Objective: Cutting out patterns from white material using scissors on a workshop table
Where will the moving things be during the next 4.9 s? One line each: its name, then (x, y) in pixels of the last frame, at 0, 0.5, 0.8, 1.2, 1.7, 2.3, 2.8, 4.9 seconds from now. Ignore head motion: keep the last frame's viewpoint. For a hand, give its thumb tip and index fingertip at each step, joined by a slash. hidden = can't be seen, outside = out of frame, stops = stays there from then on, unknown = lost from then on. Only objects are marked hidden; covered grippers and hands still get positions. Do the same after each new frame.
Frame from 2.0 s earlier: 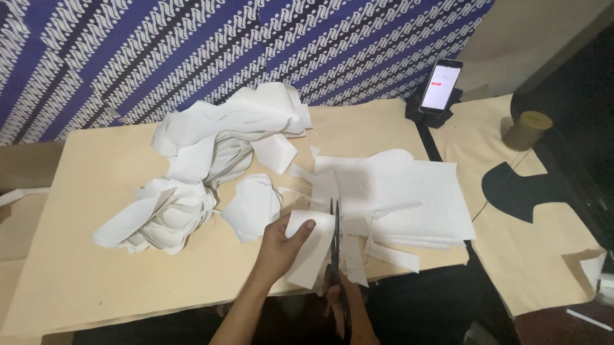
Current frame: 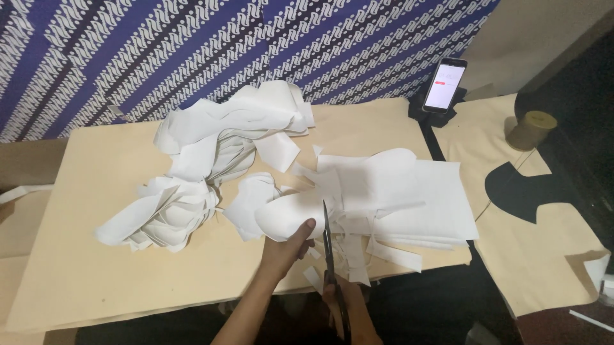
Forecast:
small white fabric piece: (291, 217) (291, 213) (301, 221) (301, 218) (304, 207) (301, 201) (301, 209) (316, 220)
left hand: (311, 220)/(306, 224) (309, 213)/(305, 221) (316, 220)/(310, 220) (318, 218)/(310, 219) (304, 217)/(278, 205) (323, 217)/(318, 203) (322, 223)/(315, 202) (326, 233)/(320, 197)
right hand: (320, 287)/(328, 298) (321, 306)/(334, 310) (321, 288)/(327, 302) (324, 303)/(336, 322) (324, 289)/(323, 303) (324, 285)/(326, 293) (326, 294)/(333, 293) (335, 279)/(340, 303)

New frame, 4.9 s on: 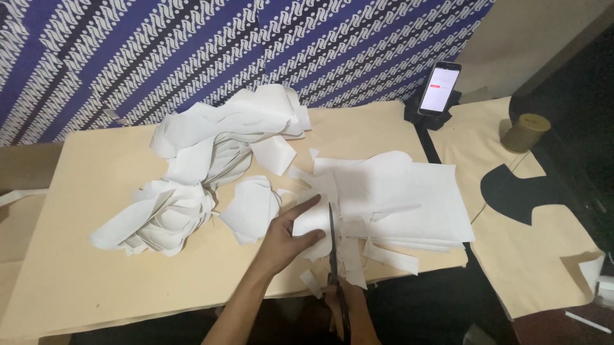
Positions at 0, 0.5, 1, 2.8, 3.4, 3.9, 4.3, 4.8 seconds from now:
large black scissors: (335, 271) (340, 266) (351, 265) (388, 257) (380, 268) (340, 288) stops
small white fabric piece: (313, 222) (319, 233) (290, 216) (248, 213) stops
white fabric sheet with a curved edge: (368, 184) (368, 184) (368, 184) (320, 193) (329, 255) (310, 197) (321, 215) (326, 217)
left hand: (323, 235)/(317, 199) (329, 243)/(327, 206) (296, 216)/(290, 190) (340, 217)/(344, 221) (315, 270)/(303, 244) (296, 221)/(281, 190) (303, 236)/(292, 202) (309, 241)/(301, 209)
right hand: (333, 282)/(338, 305) (357, 284)/(367, 296) (345, 275)/(339, 286) (373, 263)/(365, 265) (353, 280)/(364, 276) (337, 316)/(326, 305) (338, 297)/(323, 284) (330, 297)/(339, 290)

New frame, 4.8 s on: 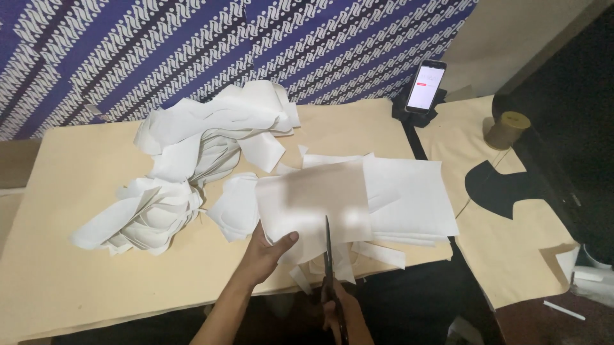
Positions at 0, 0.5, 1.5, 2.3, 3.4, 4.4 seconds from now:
large black scissors: (330, 278) (330, 281) (335, 271) (340, 263) (374, 245) (372, 240)
white fabric sheet with a curved edge: (314, 209) (317, 215) (314, 246) (305, 246) (324, 227) (317, 219)
left hand: (296, 233)/(289, 203) (303, 239)/(297, 215) (306, 265)/(300, 240) (293, 260)/(299, 239) (303, 238)/(312, 265) (305, 232)/(308, 214)
right hand: (319, 290)/(327, 284) (320, 294)/(322, 304) (331, 290)/(326, 298) (337, 262)/(323, 276) (341, 235)/(348, 232) (344, 236)/(343, 238)

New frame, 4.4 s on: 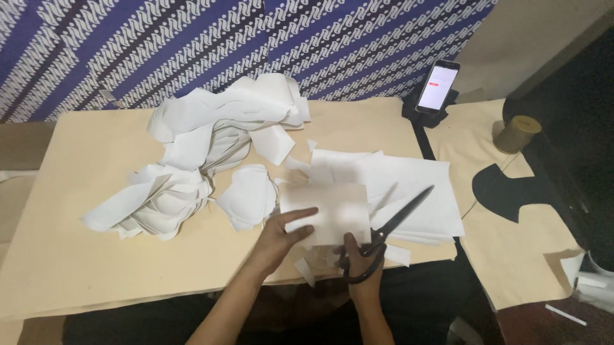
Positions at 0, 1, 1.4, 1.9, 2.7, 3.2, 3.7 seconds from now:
large black scissors: (379, 238) (325, 277) (323, 268) (323, 268) (324, 271) stops
white fabric sheet with a curved edge: (325, 214) (316, 182) (324, 193) (328, 197) (328, 199) (332, 220) (330, 222)
left hand: (313, 226)/(316, 209) (306, 210)/(305, 182) (314, 218)/(314, 193) (318, 223)/(319, 196) (319, 224)/(320, 198) (321, 229)/(318, 202) (322, 230)/(320, 204)
right hand: (351, 232)/(349, 234) (317, 290)/(319, 295) (319, 280)/(315, 278) (322, 273)/(318, 294) (312, 283)/(325, 309) (317, 308)/(319, 319) (316, 283)/(316, 293)

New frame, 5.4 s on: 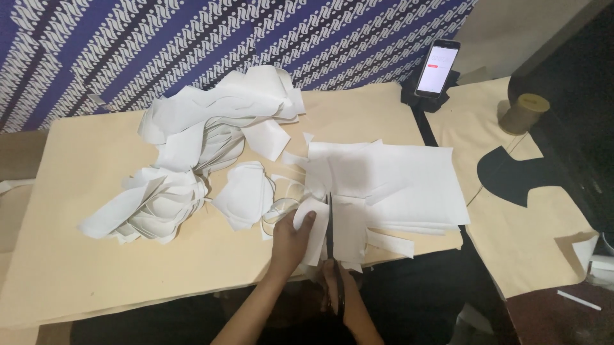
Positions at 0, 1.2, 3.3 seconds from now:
white fabric sheet with a curved edge: (312, 228) (306, 207) (299, 209)
left hand: (311, 211)/(313, 215) (301, 212)/(306, 196) (320, 207)/(317, 206)
right hand: (329, 254)/(316, 274) (333, 275)/(331, 284) (328, 266)/(327, 285)

